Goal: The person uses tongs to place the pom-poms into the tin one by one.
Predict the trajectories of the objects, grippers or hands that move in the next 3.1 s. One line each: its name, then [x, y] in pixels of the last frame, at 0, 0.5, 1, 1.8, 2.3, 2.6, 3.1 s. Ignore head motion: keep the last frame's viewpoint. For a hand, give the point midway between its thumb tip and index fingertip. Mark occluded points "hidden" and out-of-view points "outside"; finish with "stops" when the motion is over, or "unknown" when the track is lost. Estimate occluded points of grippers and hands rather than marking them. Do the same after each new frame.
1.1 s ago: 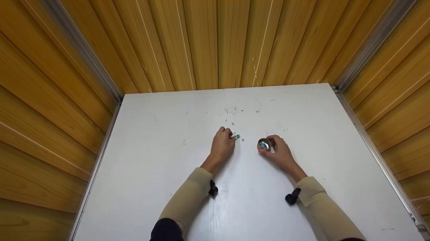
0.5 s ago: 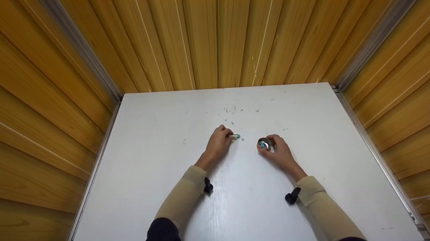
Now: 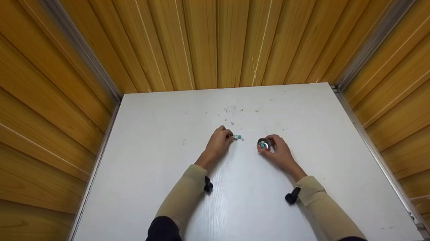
small wooden tongs: [232, 137] [232, 137] [245, 137] [255, 142] [255, 141] [249, 138] [238, 135]
pale green pom-pom: [236, 137] [235, 137] [250, 137] [259, 142] stops
left hand: [237, 139] [236, 139] [250, 139] [260, 144] [260, 143] [254, 141] [243, 137]

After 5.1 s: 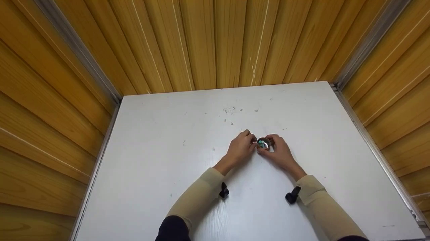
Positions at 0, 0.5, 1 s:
small wooden tongs: [255, 142] [249, 139] [238, 137]
left hand: [260, 145] [254, 142] [243, 139]

